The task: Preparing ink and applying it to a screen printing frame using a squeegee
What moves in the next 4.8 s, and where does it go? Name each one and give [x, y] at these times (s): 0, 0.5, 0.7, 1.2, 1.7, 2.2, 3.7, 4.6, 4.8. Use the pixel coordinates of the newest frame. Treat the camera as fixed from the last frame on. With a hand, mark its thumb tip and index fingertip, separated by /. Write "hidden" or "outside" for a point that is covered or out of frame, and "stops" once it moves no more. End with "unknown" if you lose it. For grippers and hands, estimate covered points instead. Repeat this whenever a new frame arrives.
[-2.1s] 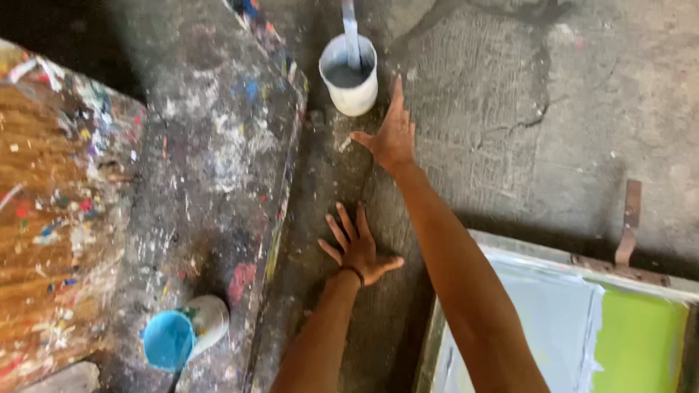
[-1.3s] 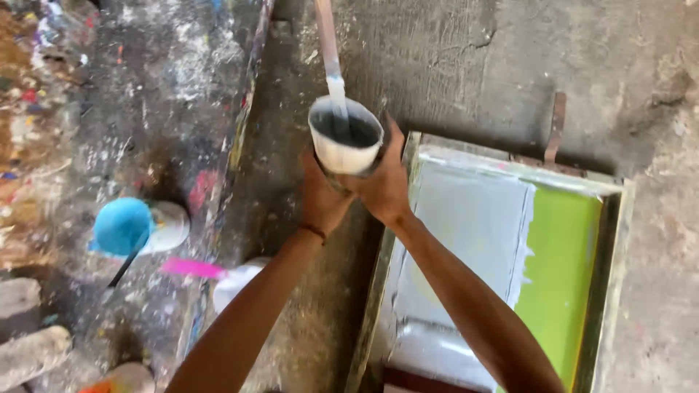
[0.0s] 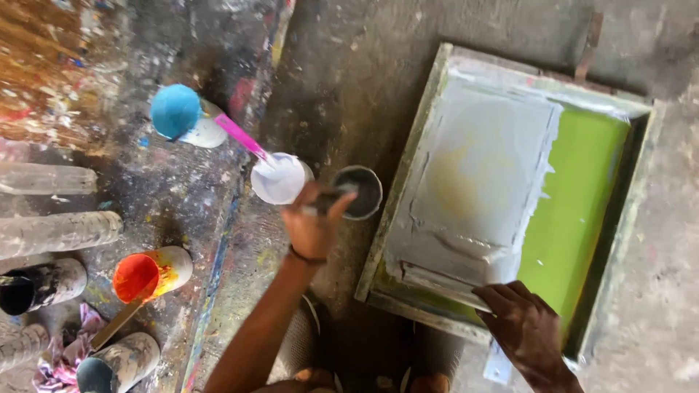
white cup of grey ink: [356, 193] [356, 193] [356, 193] [356, 193] [356, 193] [356, 194] [416, 253] [403, 245] [372, 226]
metal squeegee with red blade: [450, 288] [458, 266] [454, 269] [449, 268] [445, 263] [495, 259] [570, 285] [567, 272] [502, 261]
wooden stirring stick: [328, 199] [329, 146] [329, 146] [329, 146] [329, 146] [330, 142] [379, 137] [389, 134] [315, 125]
left hand: [351, 191]/[337, 192] [371, 243]/[359, 251] [378, 259]/[372, 247] [372, 258]/[370, 246] [364, 245]/[349, 228] [375, 215]/[331, 179] [460, 287]/[388, 204] [425, 284]/[373, 207] [403, 261]/[342, 200]
right hand: [478, 306]/[474, 291] [478, 281]/[475, 271] [472, 288]/[471, 279] [454, 306]/[465, 275] [471, 284]/[477, 272] [519, 286]/[519, 288] [548, 248]/[550, 240] [556, 290]/[581, 279] [523, 291]/[523, 271]

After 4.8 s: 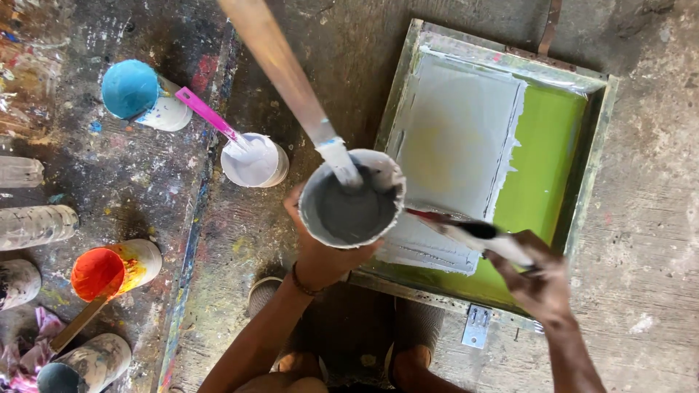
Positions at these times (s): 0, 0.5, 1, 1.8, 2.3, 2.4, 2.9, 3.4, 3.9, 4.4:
white cup of grey ink: [352, 201] [355, 206] [352, 204] [348, 186] [416, 205] [423, 208] [424, 219] [376, 225] [383, 223] [334, 211]
metal squeegee with red blade: [472, 234] [431, 235] [424, 247] [482, 240] [617, 264] [617, 269] [556, 278] [579, 225] [556, 227] [447, 251]
wooden stirring stick: [289, 82] [303, 93] [299, 94] [300, 87] [415, 89] [428, 89] [422, 88] [334, 97] [368, 109] [281, 133]
left hand: [379, 241]/[313, 181] [378, 241]/[314, 196] [375, 241]/[313, 188] [375, 226]/[308, 176] [429, 246]/[365, 176] [434, 253]/[374, 177] [439, 261]/[368, 183] [400, 248]/[333, 202] [401, 263]/[344, 197] [373, 249]/[298, 197]
right hand: [490, 261]/[491, 242] [452, 248]/[445, 240] [452, 262]/[437, 255] [510, 271]/[510, 250] [613, 258]/[606, 263] [609, 258]/[600, 267] [522, 234]/[540, 237] [539, 249]/[567, 227] [530, 253]/[545, 229] [470, 258]/[467, 254]

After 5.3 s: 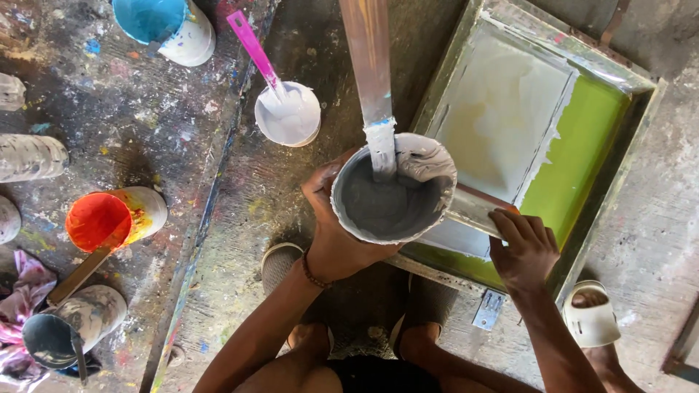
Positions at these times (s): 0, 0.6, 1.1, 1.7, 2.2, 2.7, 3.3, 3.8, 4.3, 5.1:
white cup of grey ink: [393, 189] [403, 186] [405, 181] [465, 216] [484, 220] [484, 249] [470, 242] [392, 197] [382, 194] [376, 186]
metal squeegee with red blade: [475, 210] [474, 224] [523, 227] [672, 270] [659, 277] [632, 289] [649, 304] [498, 231] [461, 209] [443, 211]
wooden stirring stick: [374, 82] [388, 87] [389, 81] [514, 89] [546, 89] [555, 99] [562, 122] [361, 66] [342, 62] [331, 54]
left hand: [410, 231]/[339, 164] [418, 232]/[349, 159] [418, 227]/[354, 157] [457, 263]/[411, 175] [469, 273]/[427, 175] [468, 297]/[417, 193] [451, 284]/[432, 197] [403, 226]/[351, 168] [399, 233]/[351, 160] [394, 231]/[333, 161]
right hand: [496, 220]/[493, 212] [489, 232]/[485, 224] [567, 253]/[566, 219] outside [656, 277]/[671, 299] [579, 249]/[591, 245] [639, 308]/[664, 310] [514, 245]/[521, 243] [480, 219]/[477, 217] [470, 223]/[467, 219]

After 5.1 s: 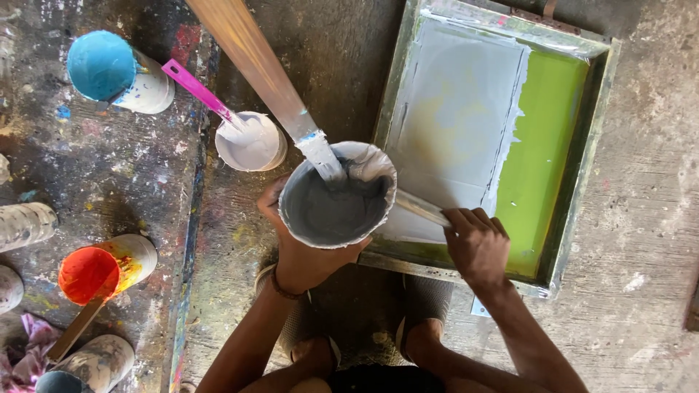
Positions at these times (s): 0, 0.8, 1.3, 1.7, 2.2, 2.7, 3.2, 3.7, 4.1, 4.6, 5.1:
white cup of grey ink: [336, 195] [404, 213] [438, 219] [437, 242] [419, 230] [326, 223] [323, 216] [327, 215] [329, 211] [322, 210] [331, 207]
metal squeegee with red blade: [422, 209] [604, 225] [585, 249] [551, 238] [598, 280] [507, 206] [443, 220] [473, 211] [442, 203] [416, 241] [456, 208]
wooden stirring stick: [268, 82] [407, 74] [476, 70] [453, 74] [456, 104] [174, 33] [178, 42] [176, 31] [183, 38] [176, 42] [213, 39]
left hand: [363, 236]/[289, 179] [408, 258]/[354, 181] [435, 263]/[385, 179] [435, 284]/[369, 193] [413, 274]/[373, 188] [353, 225]/[304, 205] [354, 245]/[291, 184] [358, 240]/[300, 183] [360, 243]/[292, 185] [352, 250]/[278, 190] [360, 244]/[293, 182]
right hand: [450, 215]/[445, 212] [564, 246]/[601, 243] [524, 231]/[562, 225] [502, 225]/[520, 209] [546, 254]/[556, 259] [521, 222]/[528, 211] [484, 225]/[476, 217] [506, 219]/[505, 213] [466, 228]/[467, 224] [454, 246]/[446, 240] [485, 210]/[481, 203]

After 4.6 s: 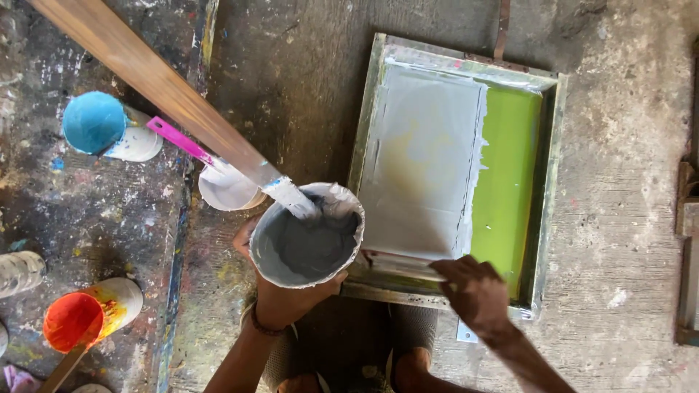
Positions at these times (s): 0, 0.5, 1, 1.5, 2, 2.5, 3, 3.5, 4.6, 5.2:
white cup of grey ink: [307, 236] [315, 232] [317, 227] [311, 226] [312, 228] [311, 231] [310, 229] [308, 231] [361, 216] [399, 224]
metal squeegee with red blade: [406, 264] [443, 230] [426, 273] [410, 243] [502, 176] [490, 152] [490, 160] [507, 121] [630, 154] [572, 246]
wooden stirring stick: [175, 104] [204, 99] [208, 96] [193, 99] [190, 93] [188, 97] [193, 95] [197, 104] [309, 78] [394, 85]
left hand: [338, 272]/[265, 220] [346, 267]/[278, 212] [346, 266]/[279, 209] [342, 263]/[276, 206] [345, 262]/[275, 207] [345, 265]/[280, 210] [342, 268]/[278, 209] [341, 266]/[272, 211] [381, 262]/[317, 195] [402, 276]/[351, 197]
right hand: [443, 266]/[435, 261] [470, 229]/[465, 223] [456, 274]/[446, 267] [441, 247]/[430, 242] [510, 201]/[511, 204] [495, 178]/[500, 184] [500, 182]/[501, 188] [515, 146]/[518, 149] [590, 197]/[620, 166] [534, 231]/[560, 247]

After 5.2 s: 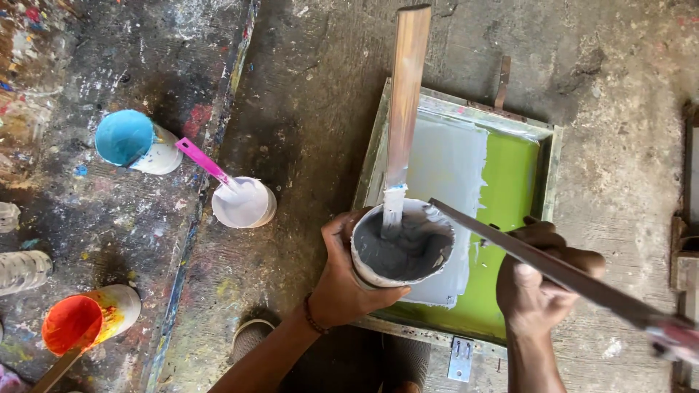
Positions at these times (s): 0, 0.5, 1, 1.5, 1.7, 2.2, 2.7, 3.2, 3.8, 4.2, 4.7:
white cup of grey ink: [402, 243] [370, 279] [301, 239] [298, 243] [293, 244] [293, 238] [346, 240] [334, 227] [372, 249] [365, 261] [396, 281]
metal squeegee with red blade: [562, 273] [481, 259] [429, 201] [426, 183] [424, 181] [421, 222] [505, 245] [502, 252] [523, 289] [494, 246] [568, 215]
wooden stirring stick: [403, 118] [317, 121] [187, 112] [178, 116] [166, 116] [171, 113] [312, 141] [282, 119] [353, 141] [328, 147] [413, 189]
left hand: [403, 293]/[359, 216] [378, 271]/[339, 291] [331, 278]/[260, 216] [330, 283]/[262, 222] [326, 288]/[276, 229] [328, 277]/[257, 221] [361, 274]/[304, 224] [356, 268]/[296, 213] [380, 291]/[332, 226] [382, 298]/[327, 234] [396, 320]/[360, 242]
right hand: [527, 256]/[552, 273] [475, 262]/[488, 251] [445, 218]/[462, 192] [440, 194]/[450, 164] [445, 189]/[446, 166] [440, 223]/[428, 196] [554, 275]/[558, 217] [553, 283]/[558, 236] [495, 261]/[508, 263] [478, 250]/[489, 236] [555, 216]/[515, 173]

